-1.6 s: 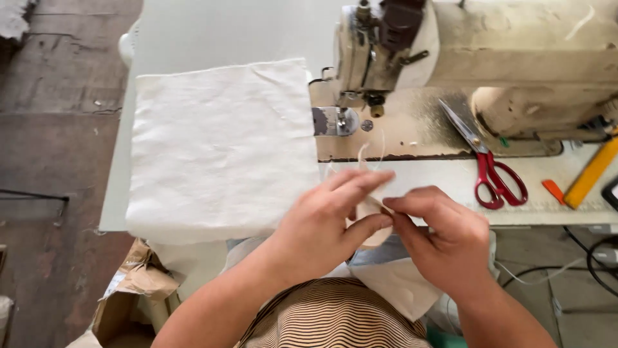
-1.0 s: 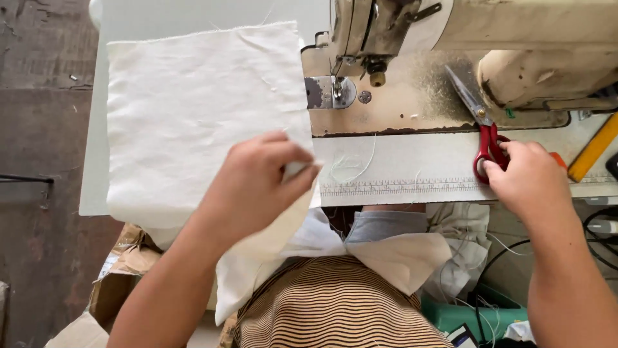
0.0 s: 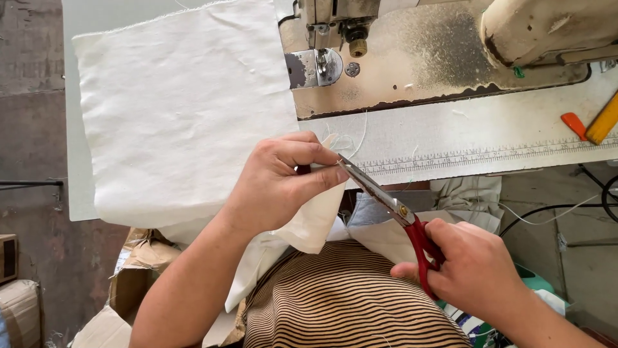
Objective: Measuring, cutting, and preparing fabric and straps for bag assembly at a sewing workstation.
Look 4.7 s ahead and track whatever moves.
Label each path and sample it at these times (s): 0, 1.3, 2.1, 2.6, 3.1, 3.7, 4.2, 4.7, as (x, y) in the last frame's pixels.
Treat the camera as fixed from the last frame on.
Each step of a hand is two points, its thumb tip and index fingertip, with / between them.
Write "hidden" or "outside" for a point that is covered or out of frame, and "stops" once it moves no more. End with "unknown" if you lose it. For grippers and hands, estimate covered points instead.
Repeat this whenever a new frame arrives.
red-handled scissors: (408, 218) (473, 84) stops
large white fabric panel: (185, 111) (185, 111) (185, 111) (185, 111) (185, 111) (185, 111) (185, 111) (210, 136)
small cream fabric pocket piece: (314, 208) (219, 235) (235, 106) (242, 97) (241, 97) (240, 94) (237, 94) (257, 137)
left hand: (346, 173)/(348, 168) (123, 250)/(139, 237) (252, 48)/(251, 42) (250, 35)/(272, 34) (256, 33)/(276, 27) (258, 32)/(276, 20) (271, 39)/(274, 36) (295, 87)/(297, 78)
right hand: (395, 273)/(434, 251) (285, 240)/(264, 173) (302, 124)/(288, 111) (291, 125)/(292, 125) (293, 125)/(294, 126) (295, 128)/(293, 127) (299, 138)/(295, 133) (301, 143)/(302, 115)

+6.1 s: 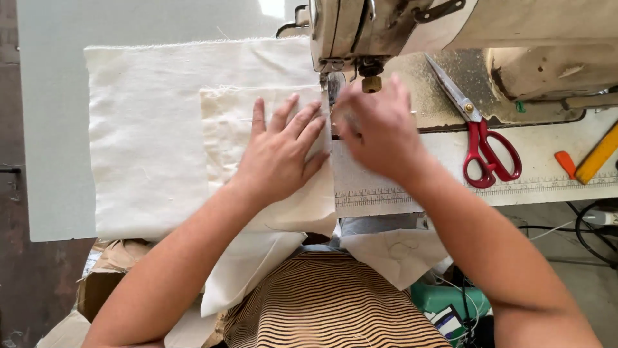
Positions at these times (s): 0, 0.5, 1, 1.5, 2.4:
large white fabric panel: (210, 145) (207, 138) (205, 132) (206, 104) (202, 90)
small cream fabric pocket piece: (267, 159) (264, 152) (264, 145) (262, 107) (259, 89)
left hand: (325, 153)/(321, 118) (326, 143)/(320, 103) (322, 165)/(319, 128) (320, 129)/(317, 92) (316, 159)/(318, 143)
right hand: (328, 130)/(335, 106) (344, 164)/(341, 148) (324, 206)/(322, 185) (322, 169)/(322, 147) (320, 185)/(328, 148)

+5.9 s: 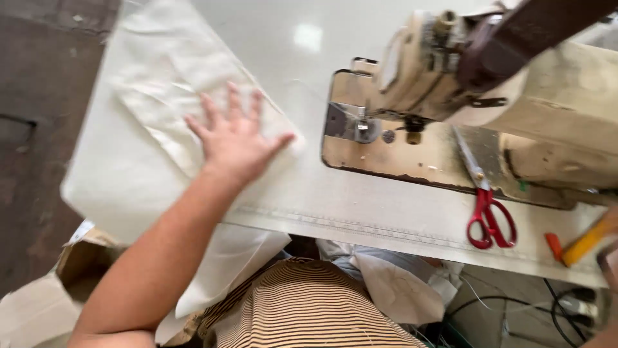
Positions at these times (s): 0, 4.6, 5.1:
large white fabric panel: (179, 111) (224, 126) (224, 126)
small cream fabric pocket piece: (188, 106) (246, 94) (246, 94)
green strap: hidden outside (388, 312)
left hand: (286, 118)/(246, 79) outside (293, 261)/(292, 256)

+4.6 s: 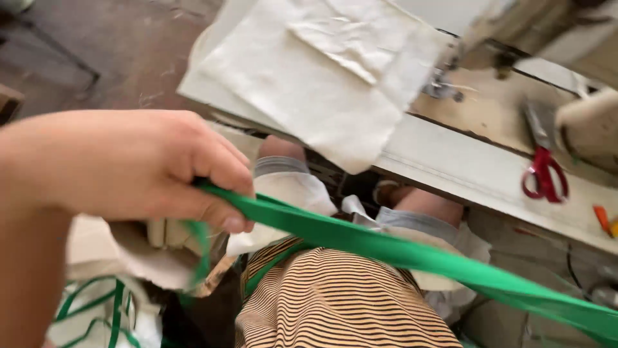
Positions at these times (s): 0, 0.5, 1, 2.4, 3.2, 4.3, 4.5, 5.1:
large white fabric panel: (319, 63) (319, 63) (319, 63) (319, 63) (324, 121) (341, 121) stops
small cream fabric pocket piece: (352, 29) (352, 29) (352, 29) (352, 29) (336, 105) (350, 103) stops
green strap: (386, 249) (444, 283) (414, 223) (341, 131) (373, 149) (364, 141) (403, 139) (412, 132)
left hand: (241, 226)/(227, 227) (365, 208)/(359, 206) (276, 205)/(268, 208) (343, 28)/(340, 36) (364, 137)/(364, 111) (364, 139)/(356, 135) (394, 116)/(404, 89) (341, 135)/(342, 116)

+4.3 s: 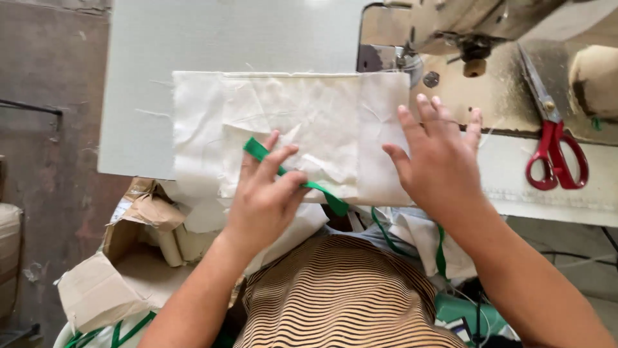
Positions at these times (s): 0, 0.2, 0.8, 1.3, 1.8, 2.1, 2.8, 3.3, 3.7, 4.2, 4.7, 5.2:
red-handled scissors: (550, 118) (550, 118) (550, 118) (550, 118) (550, 118) (550, 118) (453, 291) (561, 148) (567, 127) stops
green strap: (314, 189) (358, 180) (374, 156) (395, 157) (376, 214) (390, 216) (405, 225) (425, 316) (341, 176) (344, 141) (348, 146) (350, 147)
left hand: (313, 185)/(302, 184) (343, 151)/(342, 124) (296, 166)/(292, 141) (417, 121)/(419, 123) (399, 194)/(402, 189) (391, 199)/(385, 212) (391, 208)/(379, 221) outside (350, 89)/(350, 93) (354, 72)/(353, 72) (343, 76)/(348, 74) (348, 94)/(348, 81)
right hand: (374, 151)/(389, 118) (356, 170)/(350, 139) (371, 154)/(383, 123) (389, 171)/(407, 150) (473, 144)/(477, 134) (554, 163)/(566, 145) (488, 338)/(460, 330) (535, 192)/(561, 191) (346, 187)/(353, 166) (347, 149)/(338, 139) (349, 153)/(342, 139) (351, 160)/(349, 132)

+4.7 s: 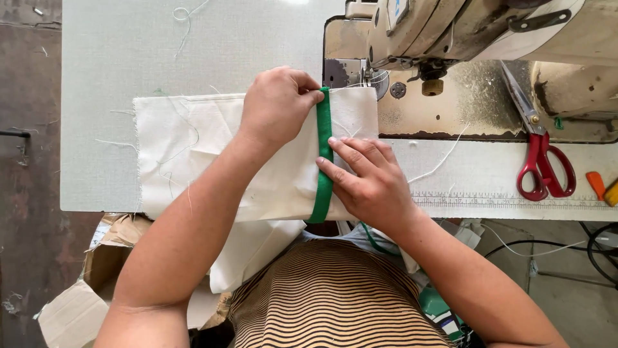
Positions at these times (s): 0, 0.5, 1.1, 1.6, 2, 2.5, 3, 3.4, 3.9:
large white fabric panel: (256, 166) (256, 166) (286, 162) (290, 161) stops
small cream fabric pocket piece: (261, 159) (261, 159) (287, 150) (290, 150) (293, 144) (290, 142) (287, 145) (290, 141) (293, 136)
green strap: (325, 164) (327, 165) (356, 165) (359, 162) (359, 159) (357, 156) (356, 163) (356, 164) (362, 161)
left hand: (316, 92)/(321, 90) (322, 112)/(320, 99) (356, 140)/(357, 106) (360, 143)/(358, 98) (360, 135)/(358, 95) (358, 127)/(357, 87) (361, 143)/(358, 103) (363, 137)/(360, 98) (357, 225)/(343, 204)
right hand: (326, 173)/(317, 160) (329, 179)/(324, 152) (385, 104)/(391, 89) (397, 58)/(399, 48) (369, 150)/(368, 121) (569, 139)/(588, 101) outside (613, 142)/outside (406, 208)/(401, 195)

